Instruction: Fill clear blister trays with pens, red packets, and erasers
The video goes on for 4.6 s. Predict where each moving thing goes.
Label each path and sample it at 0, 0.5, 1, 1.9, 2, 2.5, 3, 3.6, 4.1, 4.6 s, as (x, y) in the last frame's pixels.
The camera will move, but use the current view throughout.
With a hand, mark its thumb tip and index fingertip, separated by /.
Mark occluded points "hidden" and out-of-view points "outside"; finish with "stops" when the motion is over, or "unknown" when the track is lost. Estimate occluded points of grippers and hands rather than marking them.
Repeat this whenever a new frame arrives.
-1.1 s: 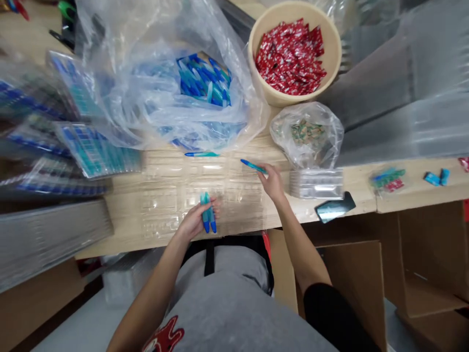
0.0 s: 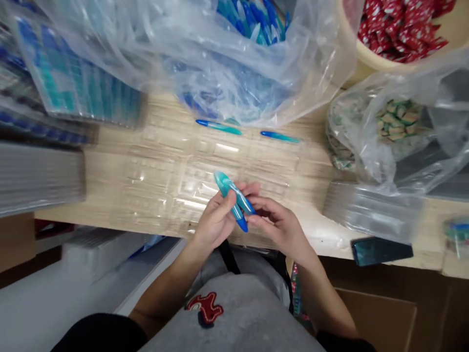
blue and teal pen: (237, 195) (243, 216) (242, 229) (273, 203) (271, 185) (254, 173) stops
blue and teal pen: (233, 205) (234, 275) (232, 319) (202, 269) (203, 261) (224, 281) (272, 264) (260, 223) stops
left hand: (239, 189)/(245, 185) (256, 350)/(264, 318) outside (204, 296)/(212, 274) (203, 290)/(209, 266) (216, 331)/(225, 307) (243, 321)/(243, 293) (231, 42)/(247, 41) (266, 53)/(242, 31) outside
right hand: (249, 215)/(244, 203) (262, 341)/(255, 329) outside (274, 271)/(269, 262) (274, 244)/(269, 235) (260, 266)/(252, 260) (291, 298)/(290, 276) (285, 188)/(277, 184) unknown

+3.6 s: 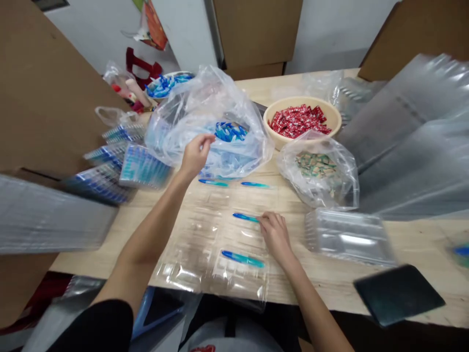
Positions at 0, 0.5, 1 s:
left hand: (211, 142)/(218, 142) (240, 145)/(227, 139) (227, 123)/(229, 128)

